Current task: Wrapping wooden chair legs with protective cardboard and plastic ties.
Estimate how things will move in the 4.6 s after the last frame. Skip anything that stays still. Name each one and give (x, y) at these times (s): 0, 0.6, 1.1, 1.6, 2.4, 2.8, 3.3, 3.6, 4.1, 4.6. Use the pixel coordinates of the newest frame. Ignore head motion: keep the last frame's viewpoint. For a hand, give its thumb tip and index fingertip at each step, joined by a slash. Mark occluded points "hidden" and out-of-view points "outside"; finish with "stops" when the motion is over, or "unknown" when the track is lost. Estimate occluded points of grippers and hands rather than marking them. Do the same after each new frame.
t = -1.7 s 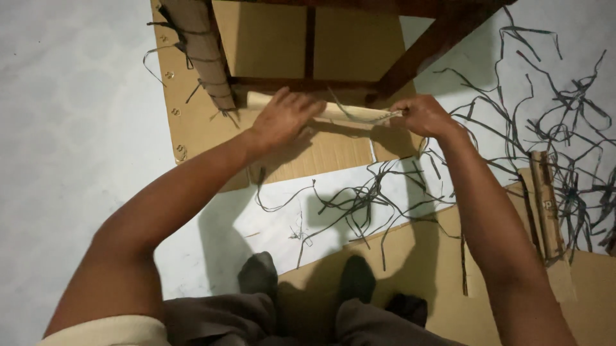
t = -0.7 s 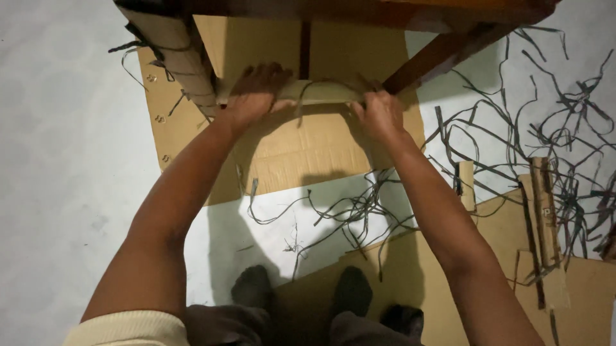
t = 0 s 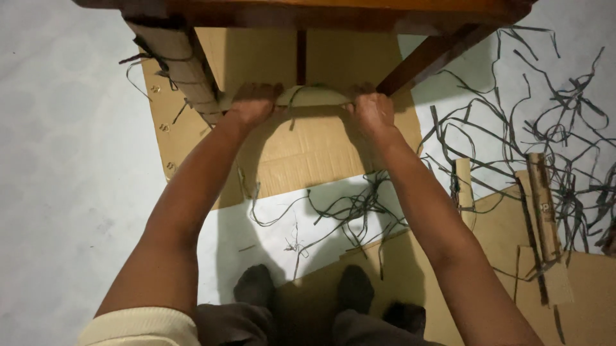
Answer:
folded cardboard strip: (295, 97) (298, 105) (297, 122) stops
black plastic tie: (322, 87) (364, 134) (366, 139) (342, 141) (358, 147) (348, 147) (348, 149) (346, 146) (346, 119) (355, 112)
left hand: (278, 105)/(274, 95) (291, 125)/(280, 83) (356, 146)/(371, 128) (343, 143)/(349, 153) (341, 127)/(340, 113) (341, 127)/(338, 115) (352, 128)/(346, 132) (346, 113)/(338, 114) (345, 101)/(346, 101) (340, 122)/(346, 118)
right hand: (346, 104)/(360, 111) (381, 130)/(379, 131) (375, 135)/(372, 129) (395, 127)/(390, 128) (362, 160)/(357, 159) (350, 147)/(348, 145) (344, 135)/(345, 137) (339, 134)/(345, 135) (347, 137)/(341, 138) (361, 113)/(362, 118)

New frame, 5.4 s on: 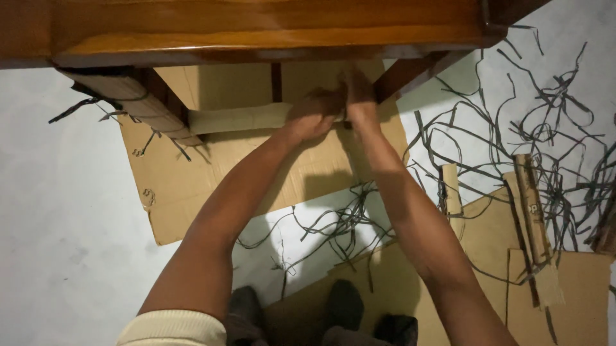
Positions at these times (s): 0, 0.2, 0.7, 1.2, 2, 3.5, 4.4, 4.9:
black plastic tie: (345, 108) (347, 112) (345, 117) (343, 119) (341, 122) (340, 117) stops
left hand: (339, 111)/(335, 114) (326, 124)/(325, 128) (336, 120)/(340, 100) (341, 105)/(345, 106) (346, 119)/(351, 116) (325, 121)/(329, 120) (340, 104)/(337, 109) (337, 105)/(333, 108)
right hand: (339, 74)/(340, 81) (359, 120)/(349, 124) (330, 131)/(333, 123) (341, 128)/(336, 132) (345, 135)/(346, 132) (344, 120)/(342, 121) (345, 130)/(346, 128) (343, 132)/(341, 133)

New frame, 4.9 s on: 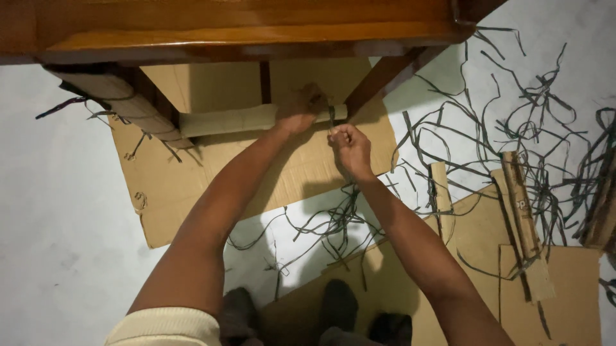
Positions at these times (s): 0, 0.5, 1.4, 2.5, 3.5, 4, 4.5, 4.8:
left hand: (328, 103)/(323, 106) (320, 114)/(321, 117) (332, 114)/(335, 114) (317, 122)/(325, 116) (339, 114)/(322, 121) (326, 117)/(329, 112) (320, 120)/(330, 116) (333, 117)/(327, 111)
right hand: (335, 130)/(332, 131) (337, 128)/(338, 119) (332, 126)/(331, 123) (334, 118)/(332, 120) (337, 118)/(334, 122) (334, 120)/(333, 120) (337, 129)/(335, 128) (334, 132)/(332, 131)

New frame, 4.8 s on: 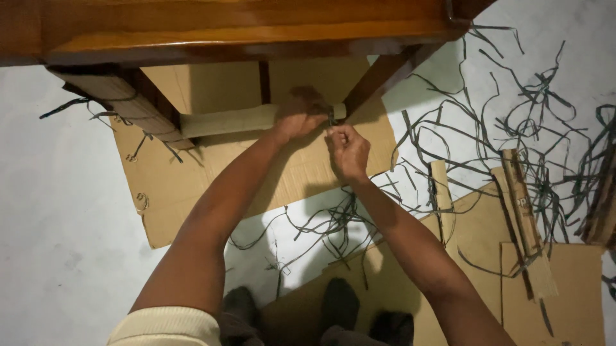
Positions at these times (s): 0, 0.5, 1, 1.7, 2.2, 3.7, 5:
black plastic tie: hidden hidden hidden (351, 181) (346, 161) (306, 144) (295, 140)
left hand: (330, 118)/(324, 112) (346, 109)/(326, 115) (335, 164)/(336, 158) (319, 182)/(321, 178) (336, 172)/(339, 167) (297, 138)/(297, 136) (295, 118)/(294, 108)
right hand: (331, 133)/(329, 132) (349, 153)/(344, 149) (396, 184)/(392, 180) (367, 180)/(360, 179) (356, 152)/(354, 149) (314, 153)/(316, 157) (297, 130)/(301, 130)

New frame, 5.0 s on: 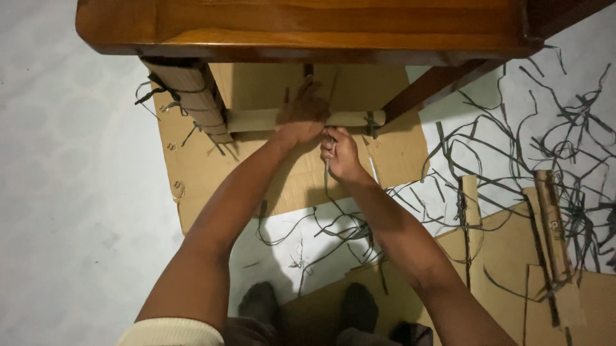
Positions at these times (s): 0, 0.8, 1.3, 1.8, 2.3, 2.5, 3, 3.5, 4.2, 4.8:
black plastic tie: (326, 139) (338, 123) (333, 108) (327, 110) (330, 113) (328, 113) (327, 108) stops
left hand: (329, 118)/(329, 108) (330, 112)/(330, 106) (328, 115)/(331, 106) (326, 105)/(324, 95) (325, 109)/(326, 92) (329, 108)/(331, 95) (321, 103)/(325, 96) (331, 103)/(327, 90) (328, 106)/(326, 102) (324, 101)/(327, 97)
right hand: (329, 130)/(333, 131) (341, 99)/(342, 103) (346, 91)/(346, 103) (332, 131)/(328, 128) (323, 124)/(318, 130) (326, 131)/(326, 138) (334, 133)/(333, 127) (333, 118)/(329, 111) (339, 107)/(346, 109) (331, 107)/(334, 115)

